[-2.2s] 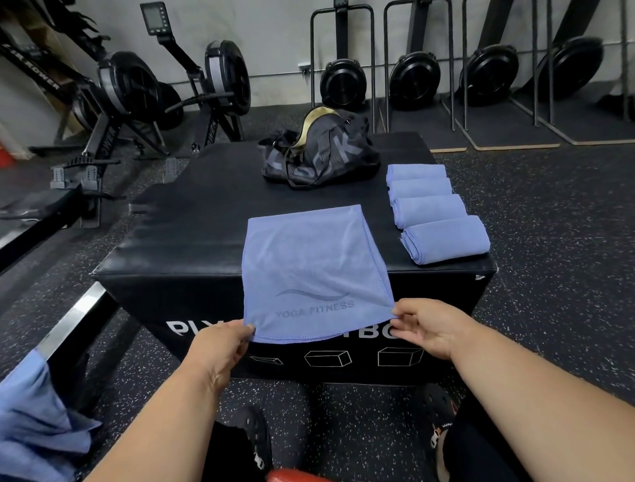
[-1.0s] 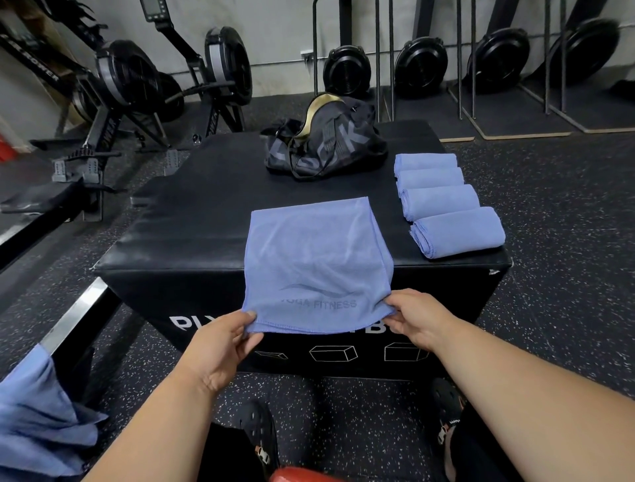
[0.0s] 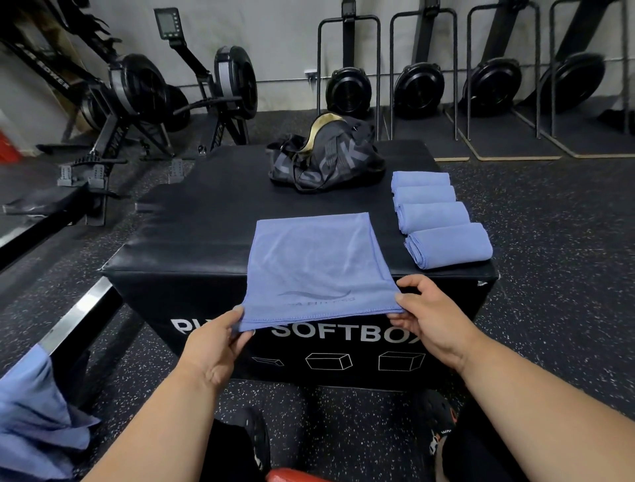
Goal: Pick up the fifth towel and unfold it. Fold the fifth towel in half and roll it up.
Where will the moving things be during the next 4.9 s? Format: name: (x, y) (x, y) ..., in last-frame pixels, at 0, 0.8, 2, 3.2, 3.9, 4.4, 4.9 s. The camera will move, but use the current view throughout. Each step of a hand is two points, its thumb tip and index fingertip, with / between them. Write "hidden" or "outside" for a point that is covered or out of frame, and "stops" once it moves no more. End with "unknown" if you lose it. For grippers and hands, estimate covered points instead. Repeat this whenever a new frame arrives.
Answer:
light blue towel: (319, 271) (311, 272) (310, 245) (311, 256) (305, 274) (270, 281) (234, 295)
left hand: (244, 310)/(249, 308) (200, 230)/(199, 215) (252, 273)/(239, 264) (302, 281)/(292, 267) (269, 279)/(269, 267) (206, 291)/(213, 276) (170, 328)/(181, 322)
right hand: (396, 297)/(395, 287) (418, 237)/(398, 225) (375, 245)/(369, 244) (308, 267)/(301, 256) (349, 281)/(337, 259) (356, 265)/(351, 267) (265, 239)/(265, 237)

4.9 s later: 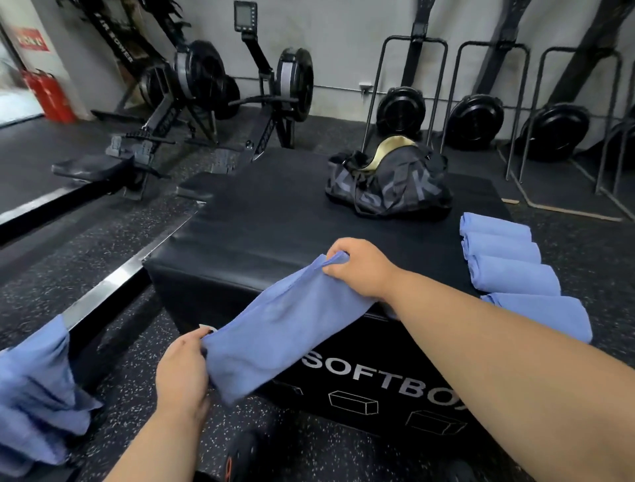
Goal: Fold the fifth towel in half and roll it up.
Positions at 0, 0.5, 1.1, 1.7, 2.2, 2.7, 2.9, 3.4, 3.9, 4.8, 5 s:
light blue towel: (286, 326) (264, 321) (258, 321) (259, 322) (311, 306) (411, 322) (415, 318) (421, 298) (384, 284) (340, 268) (345, 270)
left hand: (211, 350)/(222, 344) (185, 342)/(191, 336) (176, 347)/(183, 334) (174, 348)/(172, 350) (198, 310)/(207, 307) (290, 286)/(293, 295) (294, 278)/(299, 287) (296, 252)/(305, 255) (277, 252)/(284, 234) (334, 277)/(311, 252) (317, 272)/(301, 251)
right hand: (329, 268)/(331, 267) (305, 256)/(310, 260) (308, 257)/(309, 256) (307, 260)/(312, 263) (412, 261)/(418, 268) (525, 298)/(532, 285) (526, 288)/(531, 274) (527, 277)/(527, 265) (486, 256)/(495, 238) (350, 256)/(356, 235) (379, 246)/(389, 230)

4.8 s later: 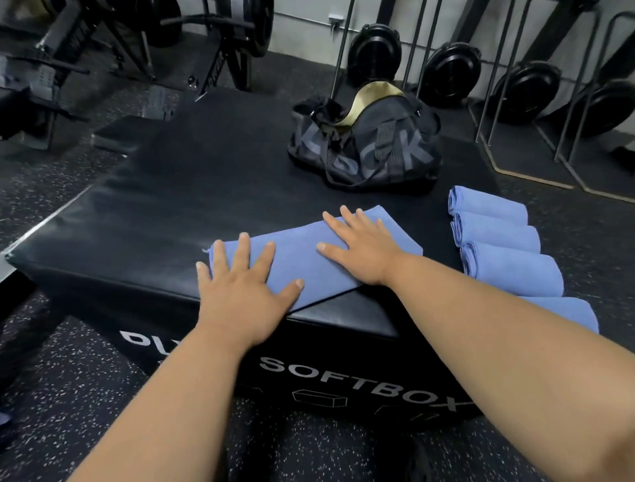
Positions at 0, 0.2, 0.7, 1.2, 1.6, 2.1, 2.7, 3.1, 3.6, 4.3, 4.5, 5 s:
light blue towel: (308, 261) (314, 262) (316, 244) (307, 240) (305, 245) (320, 268) (333, 277) (335, 274) (339, 273) (336, 274) stops
left hand: (299, 278)/(269, 240) (276, 272)/(254, 239) (272, 276)/(256, 241) (242, 279)/(243, 252) (224, 281)/(232, 249) (267, 320)/(287, 316) (301, 289)/(284, 305) (299, 283)/(281, 298) (317, 286)/(319, 269) (298, 307)/(321, 285) (277, 298)/(303, 270) (287, 322)/(323, 289)
right hand: (320, 245)/(327, 214) (357, 229)/(368, 208) (378, 196)/(362, 181) (261, 285)/(280, 236) (261, 316)/(263, 274) (335, 325)/(320, 310) (363, 301)/(358, 304) (360, 292)/(361, 288) (356, 295)/(363, 284) (358, 296)/(371, 281) (358, 294)/(372, 281) (333, 345)/(340, 301)

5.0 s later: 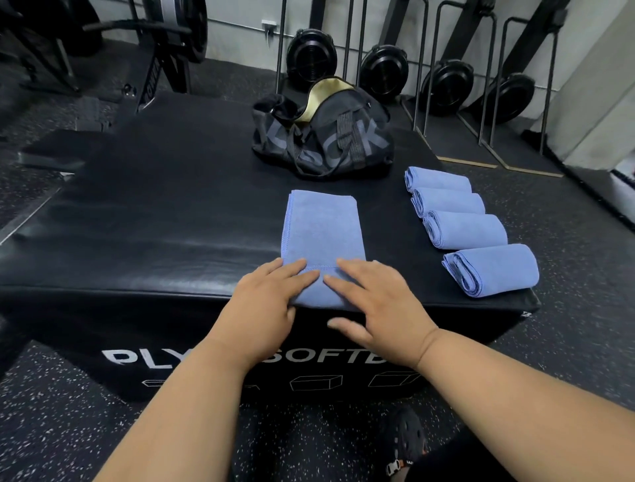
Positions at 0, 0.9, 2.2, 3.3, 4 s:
light blue towel: (322, 248) (323, 248) (318, 255) (318, 249) (318, 261)
left hand: (286, 302)/(316, 266) (299, 291)/(317, 274) (287, 253)/(271, 244) (293, 282)/(302, 256) (286, 238)/(266, 252)
right hand: (333, 314)/(332, 275) (363, 307)/(342, 279) (361, 260)/(355, 244) (353, 292)/(350, 248) (347, 240)/(369, 264)

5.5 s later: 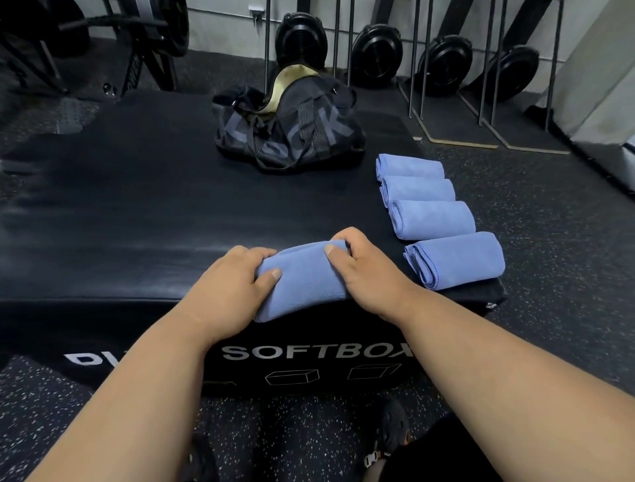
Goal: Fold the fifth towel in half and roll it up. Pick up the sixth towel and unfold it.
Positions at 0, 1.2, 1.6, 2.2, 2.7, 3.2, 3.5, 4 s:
light blue towel: (303, 278) (427, 221) (444, 166) (421, 167) stops
left hand: (277, 269)/(281, 252) (392, 199)/(395, 203) (419, 144)/(420, 148) (408, 154)/(401, 162) (384, 143)/(372, 157) (342, 246)/(344, 249) (305, 305)/(308, 312) outside
right hand: (329, 245)/(330, 250) (439, 255)/(430, 236) (446, 252)/(442, 234) (444, 255)/(443, 232) (445, 254)/(444, 233) (447, 255)/(440, 234) (438, 258)/(438, 231) (221, 443)/(201, 391)

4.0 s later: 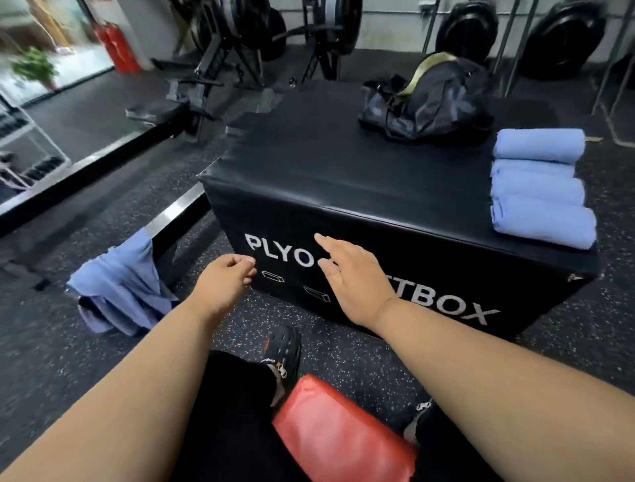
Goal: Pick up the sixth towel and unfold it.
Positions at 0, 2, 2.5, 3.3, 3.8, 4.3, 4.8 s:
light blue towel: (121, 283) (121, 283) (119, 280) (115, 273) stops
left hand: (255, 260)/(254, 269) (126, 288)/(124, 286) unknown
right hand: (323, 259)/(318, 236) (182, 241)/(174, 241) (176, 242)/(167, 242) (174, 239)/(164, 239) stops

